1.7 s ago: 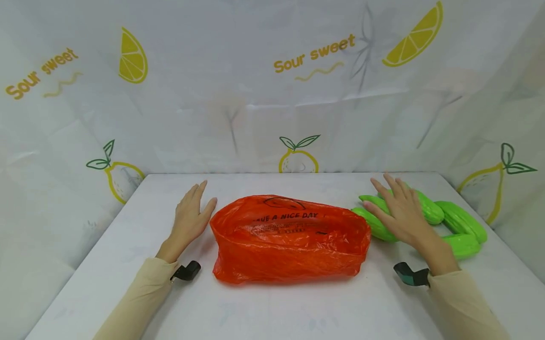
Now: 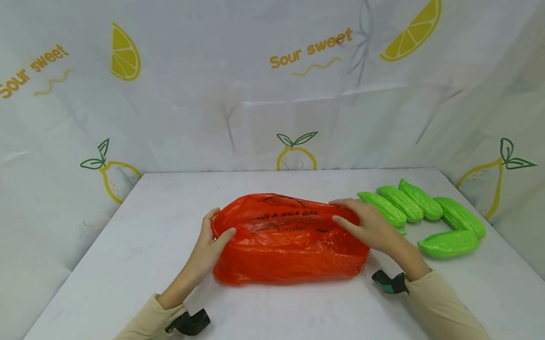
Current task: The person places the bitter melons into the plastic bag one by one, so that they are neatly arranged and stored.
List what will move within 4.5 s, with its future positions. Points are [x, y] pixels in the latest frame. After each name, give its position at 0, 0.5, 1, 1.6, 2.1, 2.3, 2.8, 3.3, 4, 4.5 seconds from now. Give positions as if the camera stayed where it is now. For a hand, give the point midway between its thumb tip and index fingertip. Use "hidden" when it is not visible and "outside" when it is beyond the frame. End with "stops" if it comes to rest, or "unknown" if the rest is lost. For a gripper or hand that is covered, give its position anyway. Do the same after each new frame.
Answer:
left hand: [233, 218] [241, 231] [240, 228] [241, 229] [243, 229] [242, 229] [240, 231] [240, 232] stops
right hand: [340, 212] [345, 208] [341, 210] [338, 211] [348, 204] [356, 201] [366, 207] [368, 214] [367, 219] [367, 215]

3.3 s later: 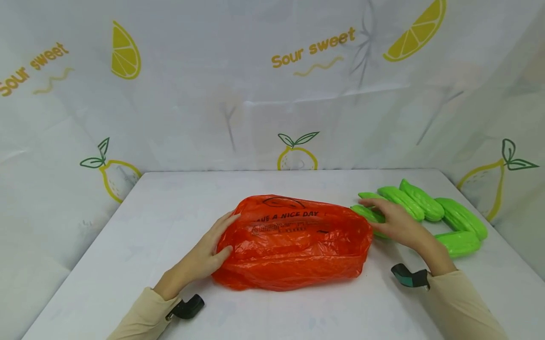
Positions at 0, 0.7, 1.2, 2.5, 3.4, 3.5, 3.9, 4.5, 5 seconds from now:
green bitter melon with blunt tip: [377, 223] [376, 221] [373, 217] [380, 197] [354, 205] [349, 207] [335, 212] [319, 220] [302, 225]
right hand: [370, 215] [369, 220] [368, 215] [382, 193] [355, 202] [350, 205] [337, 210] [321, 220] [305, 225]

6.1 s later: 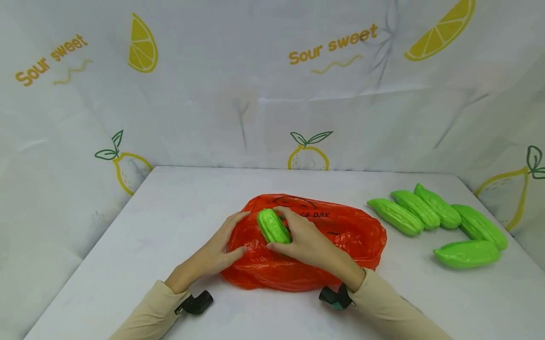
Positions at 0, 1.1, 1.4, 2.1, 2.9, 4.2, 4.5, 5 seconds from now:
green bitter melon with blunt tip: [275, 231] [261, 237] [257, 241] stops
right hand: [276, 229] [262, 232] [261, 239] [260, 241] [261, 239] [296, 235] [304, 230] [327, 214]

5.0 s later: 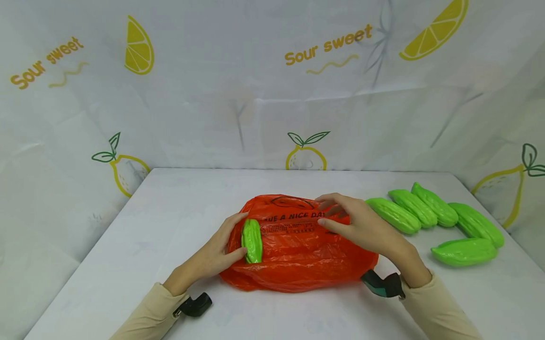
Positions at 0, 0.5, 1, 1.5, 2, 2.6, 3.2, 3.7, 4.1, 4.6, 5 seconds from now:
right hand: [323, 214] [340, 206] [359, 199] [368, 196] [376, 195] [385, 197] [386, 204] stops

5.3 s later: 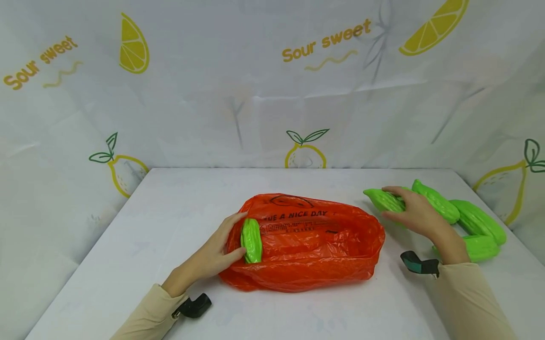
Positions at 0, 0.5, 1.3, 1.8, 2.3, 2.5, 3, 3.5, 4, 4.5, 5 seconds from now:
green bitter melon with pointed tip: [389, 203] [387, 201] [381, 195] [376, 193] [369, 194] [364, 195] [352, 199] [334, 207] [324, 213] [317, 216] [305, 221]
right hand: [389, 203] [387, 199] [383, 193] [377, 192] [371, 193] [367, 195] [355, 199] [338, 207] [328, 213] [321, 217] [309, 222]

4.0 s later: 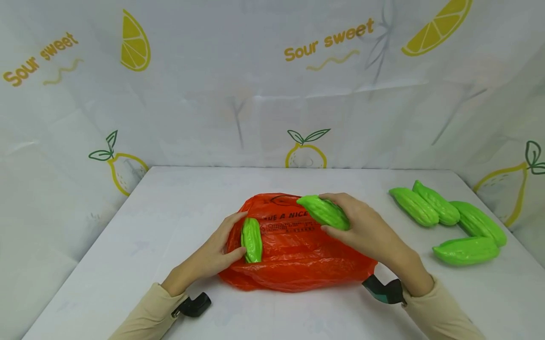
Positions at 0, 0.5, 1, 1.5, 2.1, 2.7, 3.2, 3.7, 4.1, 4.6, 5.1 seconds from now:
green bitter melon with pointed tip: [325, 213] [319, 216] [306, 221] [296, 227] [287, 231] [278, 232] [275, 232] [270, 235] stops
right hand: [329, 213] [322, 217] [309, 222] [298, 223] [289, 225] [281, 226] [278, 222] [276, 232] [279, 234] stops

